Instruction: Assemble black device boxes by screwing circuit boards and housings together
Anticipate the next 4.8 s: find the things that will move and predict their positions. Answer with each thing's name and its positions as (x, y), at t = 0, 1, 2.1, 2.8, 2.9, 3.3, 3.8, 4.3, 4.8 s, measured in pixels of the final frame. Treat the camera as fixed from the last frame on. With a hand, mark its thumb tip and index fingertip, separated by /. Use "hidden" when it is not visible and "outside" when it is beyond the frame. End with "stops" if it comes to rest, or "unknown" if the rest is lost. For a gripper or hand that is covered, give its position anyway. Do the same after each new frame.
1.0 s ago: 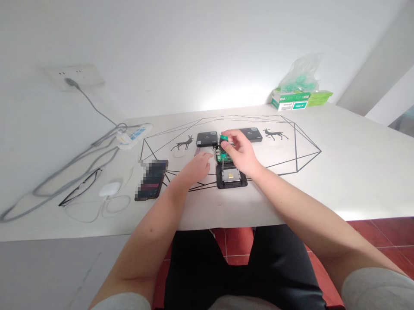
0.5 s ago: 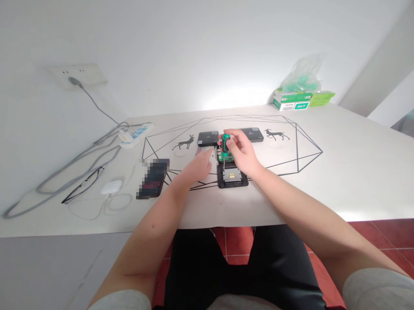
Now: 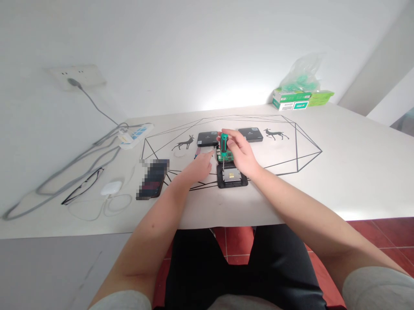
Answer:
right hand: (228, 139)/(221, 133) (229, 139)/(222, 135) (226, 141)/(221, 136) (225, 141)/(219, 138) (223, 143)/(219, 138) (217, 149)/(224, 140) (222, 144)/(221, 138) (224, 139)/(229, 131) (225, 144)/(228, 137)

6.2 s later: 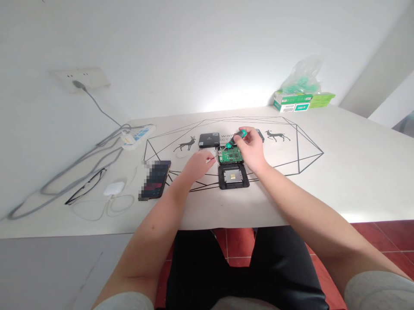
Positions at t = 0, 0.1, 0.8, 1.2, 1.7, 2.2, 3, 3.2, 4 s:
green and black screwdriver: (233, 142) (233, 142) (233, 142) (231, 143) (231, 142) (225, 154) stops
left hand: (213, 159)/(213, 164) (213, 159)/(213, 164) (211, 158)/(214, 162) (212, 160)/(212, 165) (220, 167)/(218, 170) (226, 182)/(226, 184) (223, 179)/(228, 174) (216, 169)/(219, 158) (220, 171)/(217, 158)
right hand: (235, 137)/(239, 131) (235, 136)/(239, 131) (234, 136)/(239, 131) (231, 139)/(234, 130) (229, 141)/(233, 127) (226, 152)/(221, 139) (220, 158)/(221, 143) (218, 157)/(219, 146) (228, 144)/(223, 142)

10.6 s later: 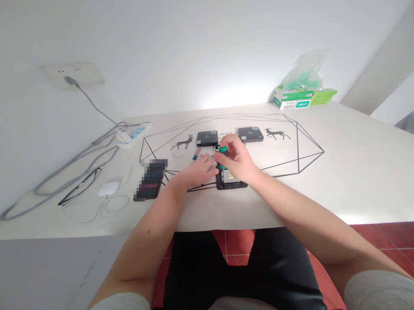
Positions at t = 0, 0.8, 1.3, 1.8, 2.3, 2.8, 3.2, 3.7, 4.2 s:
green and black screwdriver: (223, 160) (221, 159) (233, 147) (226, 149) (228, 147) (238, 136) (241, 135) stops
left hand: (217, 171)/(220, 156) (218, 170)/(215, 159) (216, 171)/(215, 159) (217, 170)/(215, 159) (216, 171)/(213, 159) (219, 158)/(218, 157) (214, 151)/(218, 155) (215, 155)/(216, 154) (214, 159)/(212, 152)
right hand: (214, 155)/(221, 150) (219, 149)/(220, 147) (222, 139)/(228, 143) (219, 145)/(224, 144) (221, 143)/(226, 143) (240, 123)/(239, 134) (247, 116)/(244, 130) (248, 117)/(245, 131) (251, 115)/(248, 130)

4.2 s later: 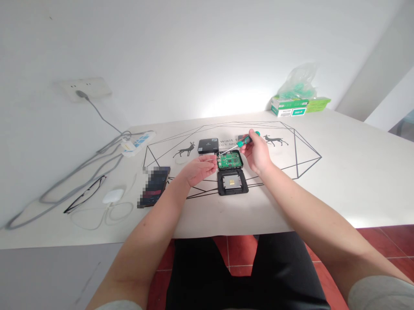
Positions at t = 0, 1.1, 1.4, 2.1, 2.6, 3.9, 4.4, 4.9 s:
left hand: (216, 166)/(214, 158) (218, 162)/(220, 159) (219, 163)/(220, 162) (220, 162)/(220, 164) (220, 163)/(219, 165) (212, 155)/(211, 153) (214, 155)/(214, 150) (223, 176)/(217, 159)
right hand: (250, 124)/(248, 138) (246, 127)/(244, 140) (247, 126)/(244, 140) (244, 129)/(243, 141) (240, 134)/(241, 142) (235, 133)/(239, 142) (240, 133)/(250, 133) (235, 139)/(240, 133)

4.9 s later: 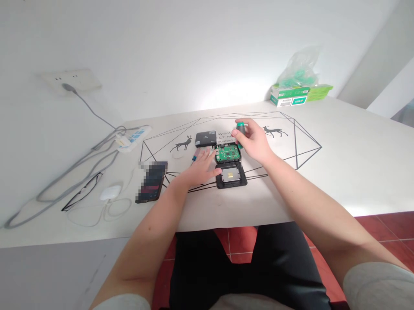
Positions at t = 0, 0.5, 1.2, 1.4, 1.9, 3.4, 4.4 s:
green and black screwdriver: (241, 138) (233, 146) (233, 147) (236, 147) (238, 148) (239, 150) (235, 150)
right hand: (231, 131)/(237, 124) (224, 141)/(227, 134) (224, 144)/(227, 137) (227, 143)/(232, 140) (230, 144)/(232, 142) (233, 133)/(233, 136) (227, 136)/(225, 143)

